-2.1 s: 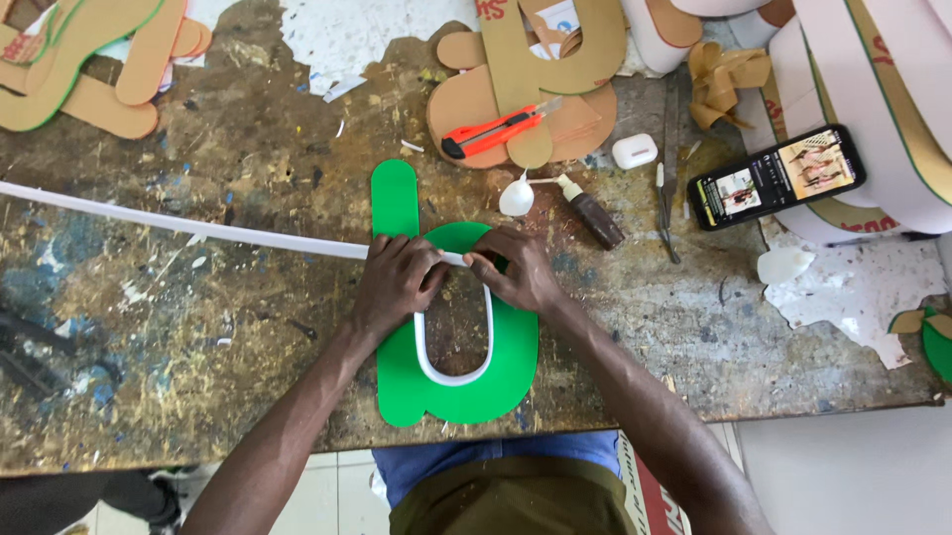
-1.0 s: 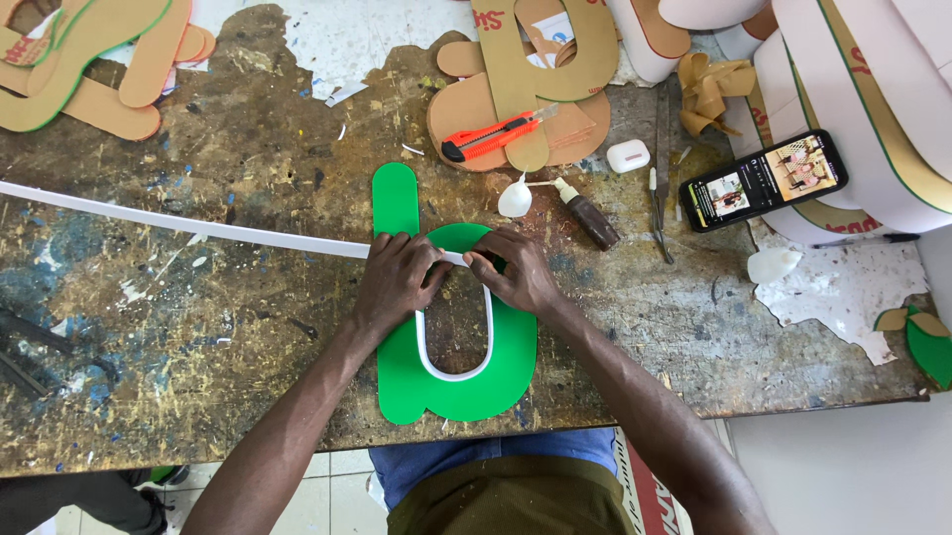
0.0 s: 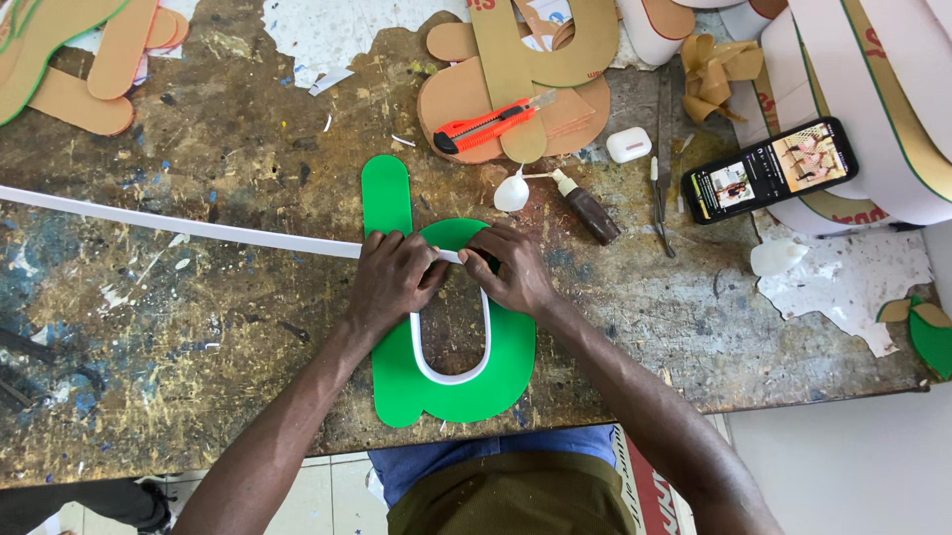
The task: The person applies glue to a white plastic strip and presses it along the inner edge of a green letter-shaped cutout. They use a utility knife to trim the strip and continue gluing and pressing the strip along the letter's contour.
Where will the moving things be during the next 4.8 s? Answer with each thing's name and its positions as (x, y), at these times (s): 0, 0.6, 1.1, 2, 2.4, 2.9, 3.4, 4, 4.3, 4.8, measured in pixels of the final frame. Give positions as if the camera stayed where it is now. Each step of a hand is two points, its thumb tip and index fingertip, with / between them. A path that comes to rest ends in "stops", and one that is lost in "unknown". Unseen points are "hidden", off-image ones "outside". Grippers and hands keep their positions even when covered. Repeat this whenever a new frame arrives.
long white plastic strip: (324, 247) (317, 248) (313, 250) (292, 266) (292, 264) (307, 252) (307, 244) (307, 244) (301, 244) (318, 225)
left hand: (442, 256)/(433, 259) (439, 255)/(433, 260) (432, 266)/(429, 259) (425, 273)/(413, 260) (427, 269)/(410, 261) (433, 265)/(411, 259) (433, 262)/(430, 257) (434, 259)/(424, 265) (435, 262)/(426, 263) (455, 259)/(440, 259)
right hand: (465, 249)/(465, 256) (461, 252)/(469, 257) (458, 254)/(472, 257) (461, 256)/(472, 267) (461, 254)/(473, 268) (460, 253)/(474, 270) (460, 254)/(475, 266) (459, 256)/(474, 267) (458, 257)/(474, 268) (477, 260)/(485, 271)

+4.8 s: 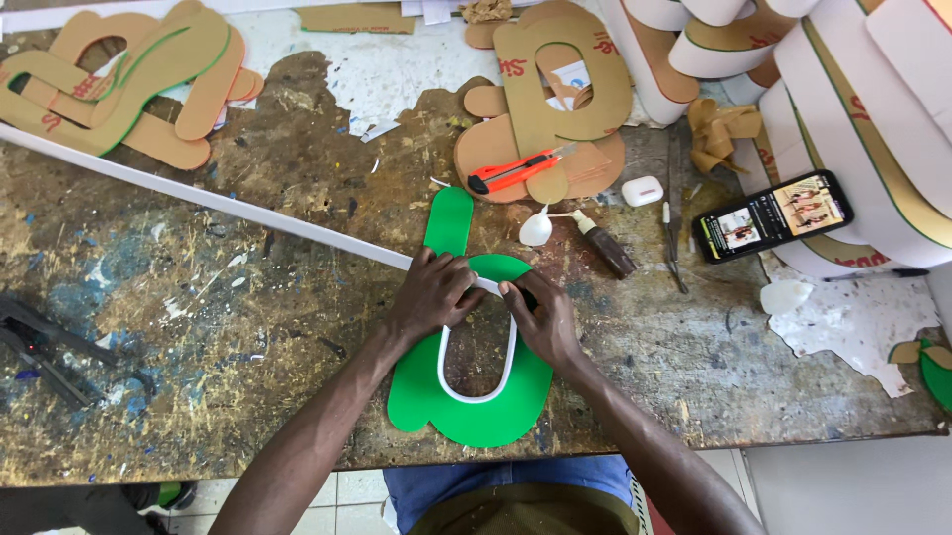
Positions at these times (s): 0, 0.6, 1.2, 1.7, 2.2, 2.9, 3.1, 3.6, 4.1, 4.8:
right hand: (504, 286)/(511, 297) (538, 307)/(534, 306) (707, 229)/(731, 229) (720, 213)/(745, 220) (564, 283)/(570, 292) (498, 282)/(491, 279) stops

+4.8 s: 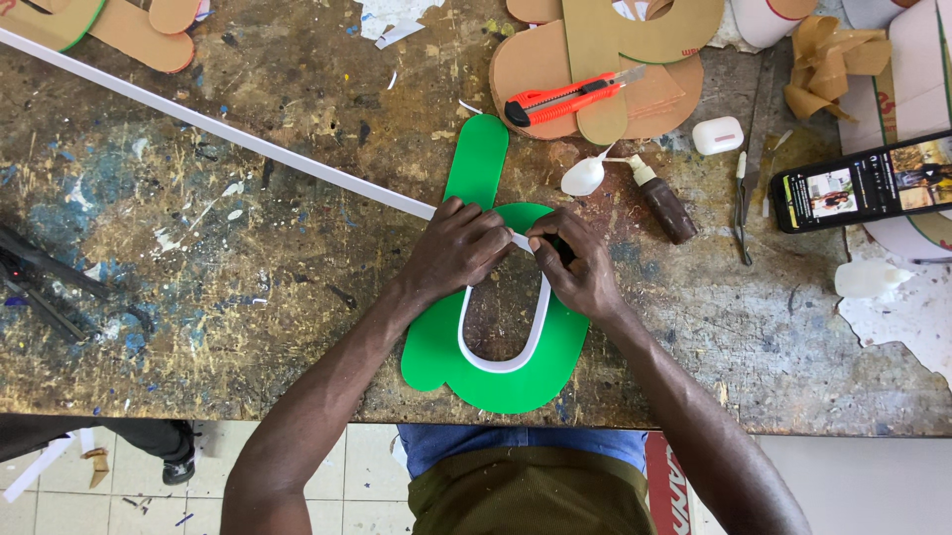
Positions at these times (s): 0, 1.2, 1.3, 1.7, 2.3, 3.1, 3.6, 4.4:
left hand: (512, 240)/(500, 244) (516, 240)/(506, 233) (514, 239)/(505, 235) (514, 253)/(500, 239) (517, 243)/(505, 236) (519, 244)/(507, 234) (516, 246)/(504, 236) (484, 246)/(492, 212)
right hand: (535, 236)/(528, 235) (533, 238)/(528, 236) (533, 238)/(528, 236) (536, 237)/(529, 237) (614, 228)/(618, 233) (847, 170)/(828, 208) (571, 254)/(570, 254) (540, 246)/(536, 241)

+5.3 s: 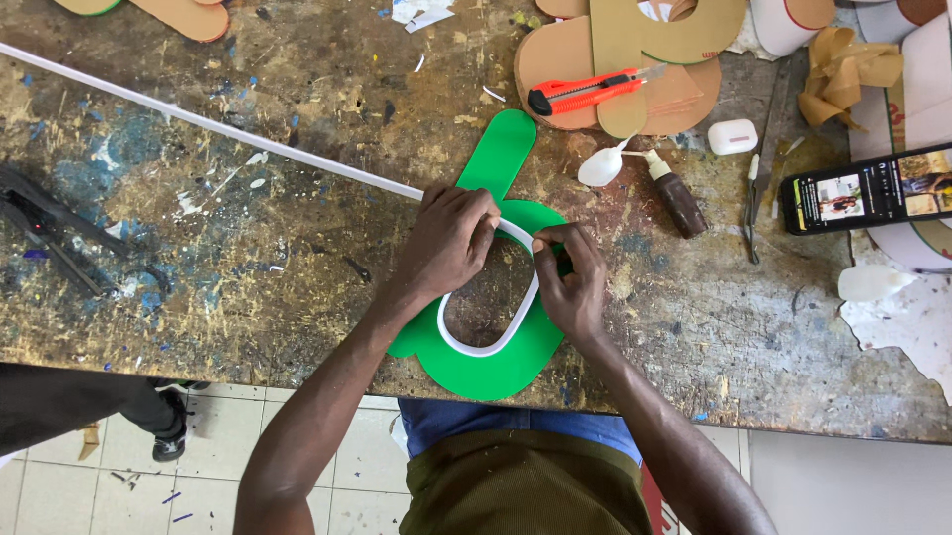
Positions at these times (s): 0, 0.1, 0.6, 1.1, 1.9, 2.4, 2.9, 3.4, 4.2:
green letter b cutout: (454, 275) (452, 275) (452, 273) (452, 272) (453, 273) (450, 275) (453, 270) (470, 217) (472, 205)
long white plastic strip: (381, 183) (379, 185) (376, 190) (378, 198) (376, 206) (373, 208) (377, 205) (386, 190) (388, 195)
small white glue bottle: (599, 166) (599, 166) (599, 166) (599, 166) (599, 166) (599, 166) (597, 165) (599, 210) (584, 211)
right hand: (539, 237)/(534, 240) (542, 235)/(533, 238) (532, 230)/(526, 242) (532, 230)/(529, 246) (534, 228)/(531, 248) (534, 235)/(531, 249) (590, 174)/(618, 128) (582, 211)/(600, 197) (572, 204)/(576, 198)

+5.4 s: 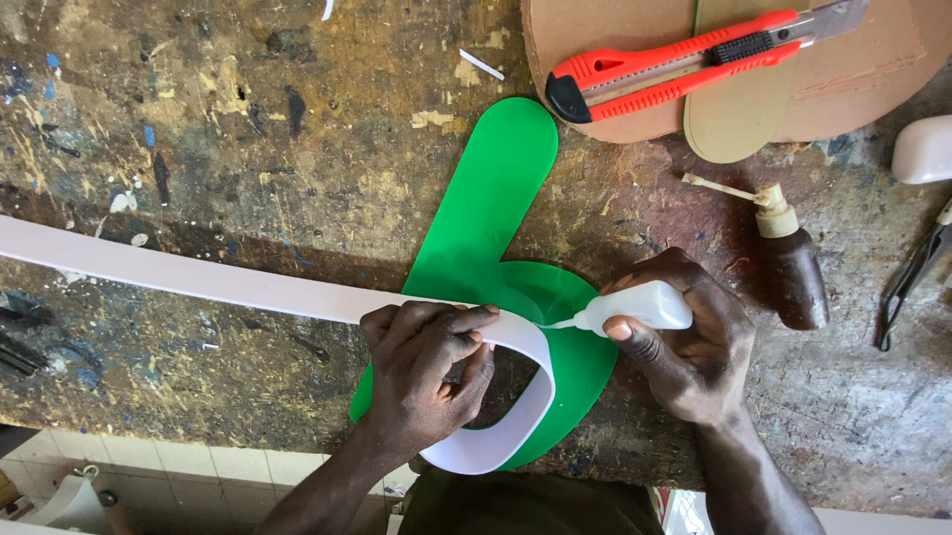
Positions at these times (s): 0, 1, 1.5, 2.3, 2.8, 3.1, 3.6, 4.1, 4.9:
green letter b cutout: (454, 285) (431, 394) (423, 391) (425, 393) (426, 400) (424, 408) (422, 413) (421, 408) (428, 422)
long white plastic strip: (317, 300) (296, 347) (292, 338) (303, 334) (301, 330) (299, 337) (300, 341) (301, 345) (298, 372)
small white glue bottle: (640, 308) (652, 272) (642, 275) (642, 275) (642, 275) (642, 275) (642, 275) (746, 256) (845, 203)
left hand: (480, 335)/(479, 345) (486, 349)/(476, 361) (485, 344)/(475, 353) (495, 355)/(477, 361) (504, 358)/(478, 355) (500, 373)/(476, 366) (501, 366)/(476, 368) (502, 365)/(484, 360) (511, 352)/(485, 343)
right hand: (614, 323)/(618, 294) (636, 287)/(679, 247) (528, 365)/(531, 363) (531, 355)/(551, 361) (534, 363)/(556, 371) (534, 366)/(558, 376) (596, 344)/(597, 347) (705, 240)/(775, 263) (561, 475)/(538, 397)

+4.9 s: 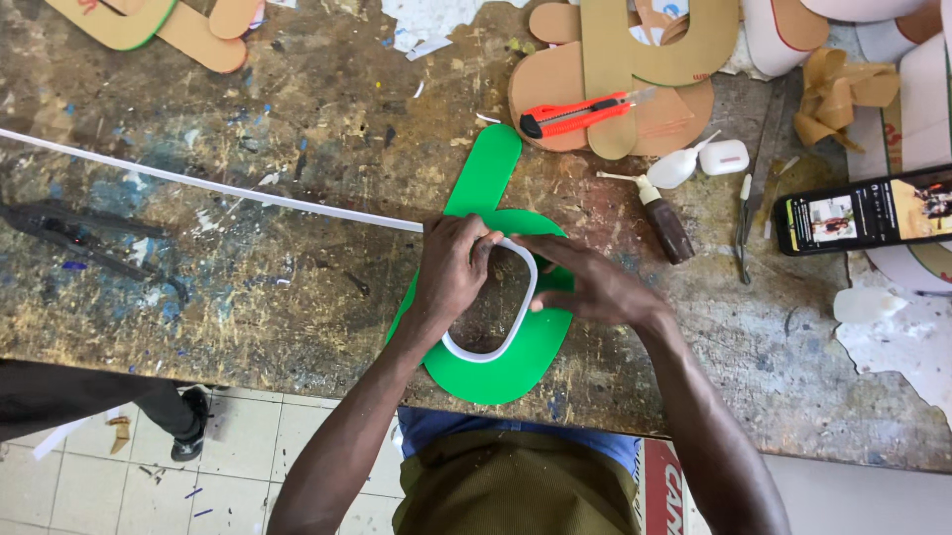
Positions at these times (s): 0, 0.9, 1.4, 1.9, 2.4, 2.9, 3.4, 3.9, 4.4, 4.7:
green letter b cutout: (448, 282) (481, 264) (495, 246) stops
long white plastic strip: (381, 220) (430, 183) (454, 164) (419, 168) (401, 202) (398, 206) (410, 182) (403, 187) stops
left hand: (503, 236)/(486, 244) (535, 254)/(523, 256) (546, 249)/(527, 242) (523, 230)/(515, 220) (521, 232)/(504, 231) (522, 233)/(504, 231) (513, 239)/(502, 233) (511, 242)/(501, 233) (509, 241)/(493, 237) (511, 241)/(487, 240)
right hand: (535, 307)/(518, 243) (508, 336)/(539, 245) (550, 265)/(542, 249) (546, 260)/(548, 245) (547, 264)/(544, 246) (539, 300)/(534, 239) (510, 310)/(523, 249) (505, 312)/(521, 252) (516, 310)/(518, 252) (664, 175)/(705, 153)

